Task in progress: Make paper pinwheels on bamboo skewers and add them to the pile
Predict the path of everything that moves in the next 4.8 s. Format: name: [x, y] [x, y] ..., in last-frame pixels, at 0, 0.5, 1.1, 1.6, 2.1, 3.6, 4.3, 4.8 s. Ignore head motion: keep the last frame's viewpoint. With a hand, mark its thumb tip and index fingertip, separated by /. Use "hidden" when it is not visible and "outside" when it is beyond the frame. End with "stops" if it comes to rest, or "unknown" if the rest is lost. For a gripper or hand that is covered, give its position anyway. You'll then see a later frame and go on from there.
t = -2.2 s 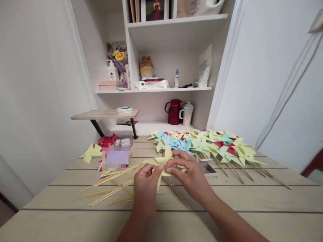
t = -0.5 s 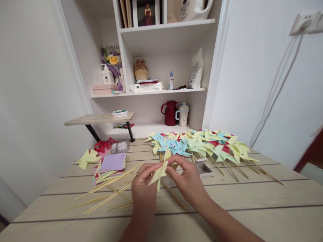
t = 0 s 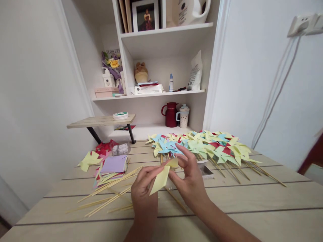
yellow paper pinwheel: [164, 175] [167, 185] [166, 182] [165, 183] [165, 183] [160, 171] [163, 178] [163, 171]
left hand: [161, 176]/[165, 168] [162, 183]/[169, 174] [158, 182]/[166, 173] [159, 182]/[164, 173] [157, 184]/[166, 177] [157, 171]/[160, 172] [153, 181]/[162, 177] [157, 174]/[160, 173]
right hand: [169, 168]/[176, 148] [172, 170]/[164, 173] [174, 170]/[167, 173] [171, 172]/[167, 170] [171, 172]/[165, 174] [166, 167]/[163, 167] [171, 171]/[165, 175] [170, 166]/[164, 171]

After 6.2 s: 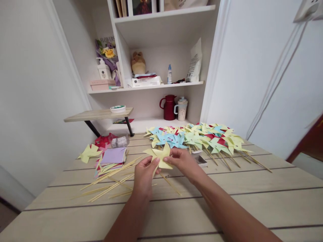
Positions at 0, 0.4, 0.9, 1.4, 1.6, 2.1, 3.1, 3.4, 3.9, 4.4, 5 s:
right hand: [164, 159]/[165, 161] [164, 158]/[164, 161] [164, 159]/[163, 159] [164, 159]/[163, 160] [163, 159]/[163, 160] [162, 158]/[162, 159] [166, 150]/[165, 152] [158, 161]/[159, 159] [161, 160]/[164, 164] stops

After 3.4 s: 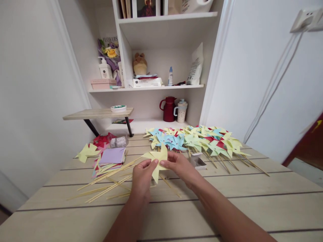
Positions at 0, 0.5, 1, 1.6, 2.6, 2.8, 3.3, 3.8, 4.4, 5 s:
yellow paper pinwheel: [158, 160] [160, 161] [160, 161] [161, 159] [158, 160] [158, 161] [154, 157] stops
left hand: [160, 159]/[158, 161] [159, 158]/[161, 162] [159, 158]/[160, 163] [162, 161]/[158, 163] [158, 160]/[155, 163] [157, 160]/[155, 163] [154, 158]/[152, 158] stops
right hand: [159, 162]/[159, 160] [162, 161]/[165, 165] [161, 161]/[166, 166] [162, 160]/[165, 164] [165, 156]/[168, 162] [167, 154]/[168, 160] [172, 173]/[171, 174] [168, 174]/[168, 175] [173, 183]/[172, 184] [172, 176]/[171, 179]

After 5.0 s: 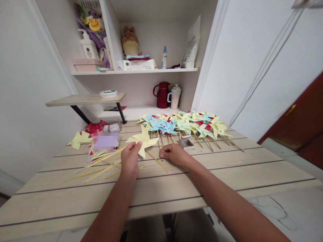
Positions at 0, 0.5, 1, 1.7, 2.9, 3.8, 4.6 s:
right hand: [163, 156]/[162, 159] [167, 162]/[165, 162] [166, 157]/[162, 157] [164, 154]/[163, 155] [165, 166]/[165, 164] [184, 174]/[181, 171] [182, 177]/[181, 177]

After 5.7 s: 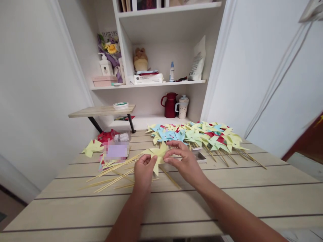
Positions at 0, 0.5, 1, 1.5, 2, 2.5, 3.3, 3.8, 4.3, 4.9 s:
yellow paper pinwheel: [159, 156] [162, 156] [163, 156] [163, 156] [165, 155] [165, 157] [163, 159] [162, 163] [165, 163] [165, 159]
left hand: [158, 155]/[155, 159] [161, 156]/[157, 160] [161, 158]/[159, 161] [162, 158]/[163, 159] [161, 157]/[161, 157] [160, 158]/[161, 158] [160, 158]/[163, 159] [160, 160]/[165, 160] [159, 162]/[165, 160] [162, 157]/[163, 157]
right hand: [164, 158]/[165, 159] [165, 159]/[166, 161] [166, 159]/[167, 161] [167, 158]/[168, 160] [167, 157]/[173, 141] [166, 157]/[165, 156] [165, 157]/[164, 150] [168, 157]/[166, 157] [170, 158]/[168, 159] [169, 155]/[169, 155]

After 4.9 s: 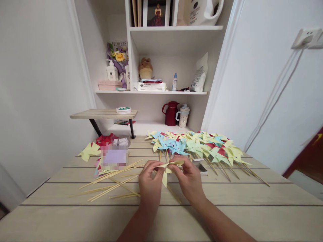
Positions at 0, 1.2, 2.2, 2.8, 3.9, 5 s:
yellow paper pinwheel: [167, 168] [171, 172] [171, 172] [173, 175] [181, 161] [187, 153]
left hand: [164, 166]/[165, 166] [163, 172]/[169, 171] [163, 172]/[168, 171] [163, 173]/[171, 170] [137, 168]/[137, 170] [162, 167]/[162, 170]
right hand: [171, 165]/[171, 164] [173, 167]/[172, 168] [171, 169]/[172, 169] [173, 168]/[174, 170] [181, 161]/[185, 160] [186, 153]/[189, 154]

